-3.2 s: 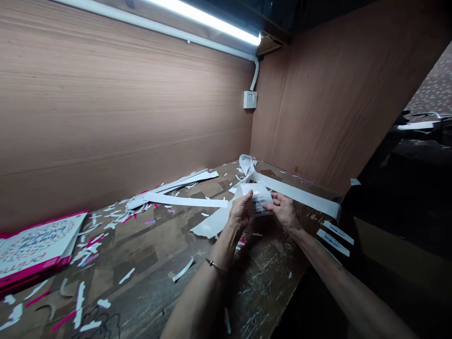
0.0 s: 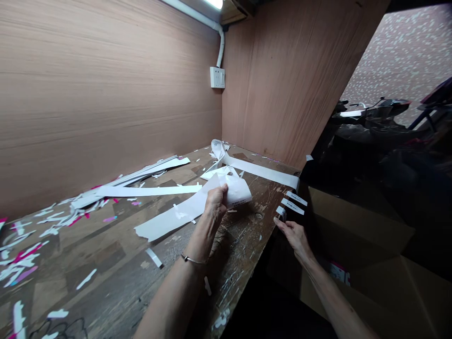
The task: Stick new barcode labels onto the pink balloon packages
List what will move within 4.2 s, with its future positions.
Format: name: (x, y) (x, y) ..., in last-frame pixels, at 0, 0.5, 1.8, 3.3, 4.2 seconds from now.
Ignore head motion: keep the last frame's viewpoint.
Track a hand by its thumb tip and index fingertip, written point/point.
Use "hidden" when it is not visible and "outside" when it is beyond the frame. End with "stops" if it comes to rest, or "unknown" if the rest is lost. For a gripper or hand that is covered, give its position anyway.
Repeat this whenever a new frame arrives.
white label backing strip: (232, 188) (232, 188) (214, 176) (229, 181) (233, 175)
white barcode label: (280, 218) (282, 231) stops
white barcode label: hidden hidden (233, 173) (273, 240) (276, 249)
left hand: (229, 185)/(228, 184) (227, 182)/(228, 183) (232, 168)/(232, 173) (224, 175)/(224, 175) (231, 163)/(232, 169)
right hand: (276, 222)/(280, 224) (288, 220)/(291, 215) (235, 179)/(234, 180) (269, 231)/(273, 238) (250, 177)/(248, 179)

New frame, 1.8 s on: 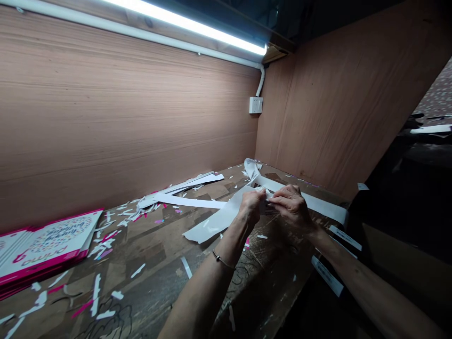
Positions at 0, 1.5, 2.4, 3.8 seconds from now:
white label backing strip: (249, 196) (262, 202) (268, 197) (235, 225)
white barcode label: (269, 196) (312, 283) (318, 296) (318, 296)
left hand: (267, 190)/(267, 194) (258, 195)/(258, 195) (268, 185)/(267, 191) (246, 212)/(239, 218)
right hand: (270, 202)/(268, 202) (308, 269)/(313, 280) (286, 202)/(284, 203) (241, 219)/(242, 226)

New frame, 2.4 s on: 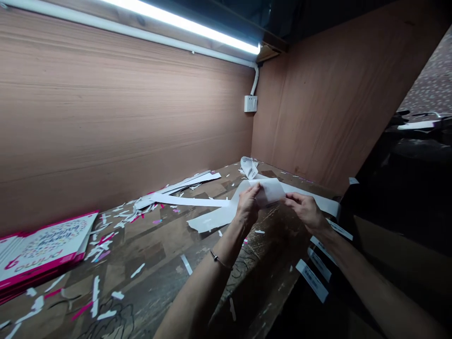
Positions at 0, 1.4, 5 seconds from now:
white label backing strip: (264, 193) (234, 220) hidden
left hand: (263, 182)/(263, 187) (243, 208)/(236, 214) (38, 326)/(51, 335)
right hand: (281, 198)/(279, 198) (238, 215)/(240, 222) unknown

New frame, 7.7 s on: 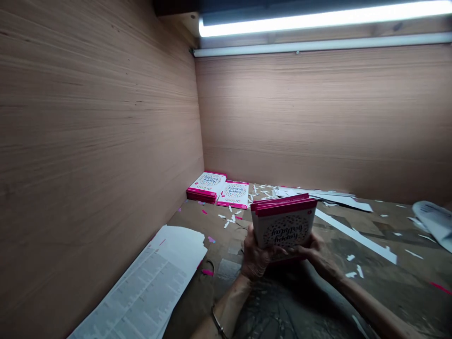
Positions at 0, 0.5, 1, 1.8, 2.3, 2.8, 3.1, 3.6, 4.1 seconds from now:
stack of pink balloon packages: (284, 227) (302, 240) (301, 243) (304, 224) (310, 220) (317, 246) (317, 243) (290, 247) (282, 253)
left hand: (283, 249)/(263, 228) (297, 266)/(276, 227) (296, 262)/(291, 250) (287, 233)/(286, 237) (335, 232)/(327, 213) (316, 260)/(304, 242) (316, 265)/(305, 244) (287, 239)/(283, 235) (273, 240)/(272, 239)
right hand: (292, 247)/(292, 232) (306, 260)/(301, 241) (307, 260)/(300, 243) (339, 234)/(338, 224) (323, 239)/(317, 238) (322, 269)/(314, 258) (320, 266)/(317, 255) (308, 230)/(304, 233) (300, 200)/(306, 201)

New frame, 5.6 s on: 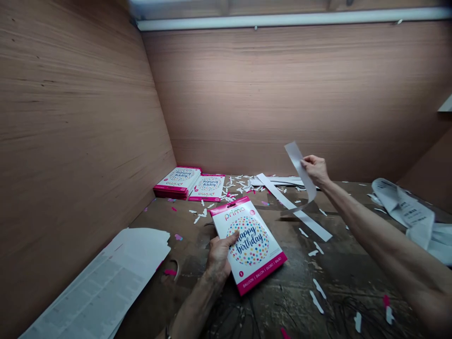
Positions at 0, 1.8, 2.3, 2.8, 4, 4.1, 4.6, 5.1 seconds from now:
stack of pink balloon packages: (248, 244) (283, 306) (305, 316) (296, 308) (319, 309) (319, 317) (305, 313) (305, 312)
white paper band: (304, 176) (278, 267) (294, 276) (288, 279) (255, 272) (298, 291) (297, 294) (302, 296)
left hand: (240, 233)/(239, 229) (257, 284)/(253, 259) (279, 293)/(272, 269) (276, 291)/(271, 271) (271, 270)/(268, 275) (280, 282)/(277, 297) (280, 297)/(281, 291) (275, 295)/(267, 283)

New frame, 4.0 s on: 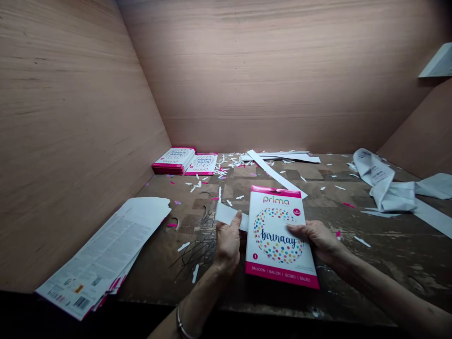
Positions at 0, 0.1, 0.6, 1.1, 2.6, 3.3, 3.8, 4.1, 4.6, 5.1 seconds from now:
white barcode label: hidden hidden (433, 322) (433, 322) (433, 322) (433, 322) (433, 322) (433, 322) (429, 319) outside
stack of pink balloon packages: (278, 236) (276, 240) (270, 243) (270, 242) (271, 236) stops
white paper band: (233, 218) (265, 228) (267, 233) (270, 234) (267, 235) (270, 235) (270, 234) (273, 229) stops
left hand: (244, 214)/(243, 218) (252, 222)/(247, 230) (253, 236)/(255, 233) (250, 234)/(246, 230) (264, 279)/(257, 237) (265, 279)/(271, 242) (263, 275)/(273, 242) (256, 266)/(273, 239) stops
right hand: (287, 229)/(284, 229) (282, 231)/(281, 236) (277, 235)/(281, 228) (274, 252)/(268, 237) (277, 257)/(268, 235) (275, 256)/(268, 235) (277, 255)/(270, 235) (367, 296)/(351, 273) (431, 335)/(420, 325) outside

